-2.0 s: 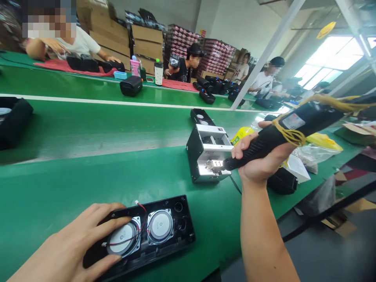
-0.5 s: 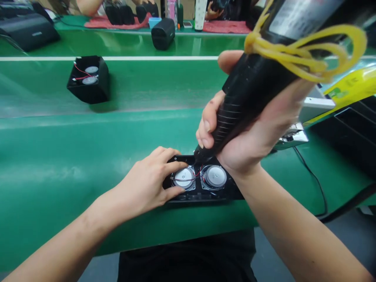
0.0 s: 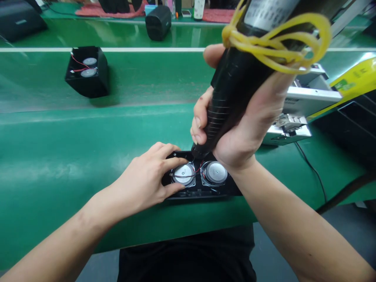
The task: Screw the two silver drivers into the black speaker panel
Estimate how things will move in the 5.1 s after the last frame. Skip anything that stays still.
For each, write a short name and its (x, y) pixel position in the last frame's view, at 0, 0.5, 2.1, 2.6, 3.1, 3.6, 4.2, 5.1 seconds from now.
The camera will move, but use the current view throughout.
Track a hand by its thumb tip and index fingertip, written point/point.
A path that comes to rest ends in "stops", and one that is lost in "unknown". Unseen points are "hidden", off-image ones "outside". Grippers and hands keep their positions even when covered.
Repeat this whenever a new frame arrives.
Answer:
black electric screwdriver with yellow bands: (244, 70) (243, 83) hidden hidden hidden hidden (224, 53) (212, 61)
black speaker panel with two silver drivers: (203, 175) (202, 176) (206, 178) (216, 175) (220, 175) (220, 177) (210, 177) (211, 177)
left hand: (182, 182)/(187, 164) (183, 183)/(188, 166) (187, 178)/(192, 162) (194, 178)/(199, 163) (190, 178)/(187, 149) (201, 187)/(188, 155) (202, 185)/(182, 164) (205, 185)/(185, 163)

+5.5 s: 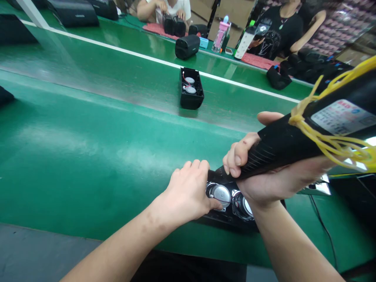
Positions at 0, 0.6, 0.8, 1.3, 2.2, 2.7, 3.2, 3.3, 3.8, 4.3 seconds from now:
black electric screwdriver with yellow bands: (297, 136) (297, 138) (296, 138) (308, 139) hidden outside hidden hidden hidden outside
black speaker panel with two silver drivers: (231, 202) (232, 202) (232, 202) (233, 201) (234, 207) (209, 191) (229, 193) (228, 193) (223, 192) (226, 194)
left hand: (221, 207)/(208, 181) (222, 207)/(210, 180) (222, 207)/(209, 181) (219, 205)/(208, 179) (212, 177)/(208, 175) (189, 165)/(185, 163) (221, 203)/(244, 185) (225, 211)/(250, 191) (225, 214)/(249, 201) (230, 217)/(249, 201)
right hand: (364, 140)/(262, 117) (354, 138)/(262, 117) (370, 137)/(260, 117) (345, 163)/(252, 135) unknown

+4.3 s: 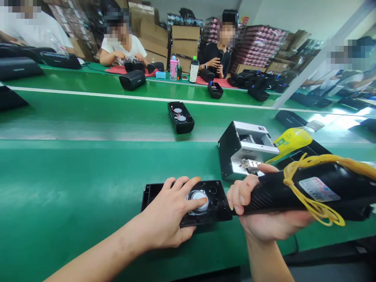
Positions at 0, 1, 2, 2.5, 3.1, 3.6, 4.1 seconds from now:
black electric screwdriver with yellow bands: (291, 190) (283, 204) (353, 135) outside (281, 230) (232, 211) (225, 208)
left hand: (193, 226)/(207, 205) (195, 226)/(207, 205) (186, 216)/(207, 204) (189, 222)/(206, 201) (184, 227)/(198, 201) stops
right hand: (340, 216)/(260, 168) (314, 237)/(245, 185) outside/(317, 126) outside/(337, 134) unknown

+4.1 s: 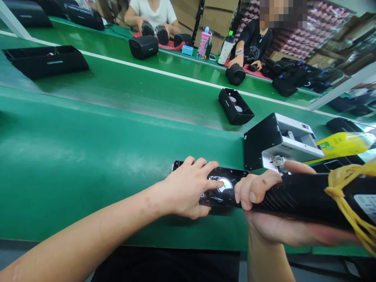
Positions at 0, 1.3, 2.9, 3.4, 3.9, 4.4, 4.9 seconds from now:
black electric screwdriver with yellow bands: (308, 197) outside outside (327, 192) (316, 189) (322, 198) hidden
left hand: (209, 207)/(223, 186) (211, 205)/(225, 186) (191, 215)/(205, 185) (189, 201)/(203, 185) (190, 201)/(203, 185) (188, 202)/(204, 186) (187, 194)/(204, 183)

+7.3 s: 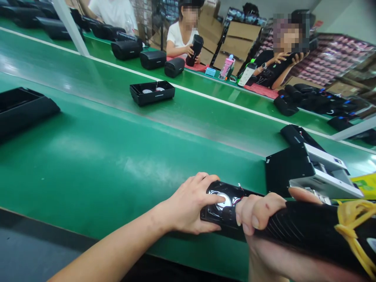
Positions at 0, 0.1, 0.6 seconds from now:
black electric screwdriver with yellow bands: (317, 231) (313, 228) (295, 235)
right hand: outside/(298, 192) (374, 281)/(293, 189) (309, 238)/(266, 199)

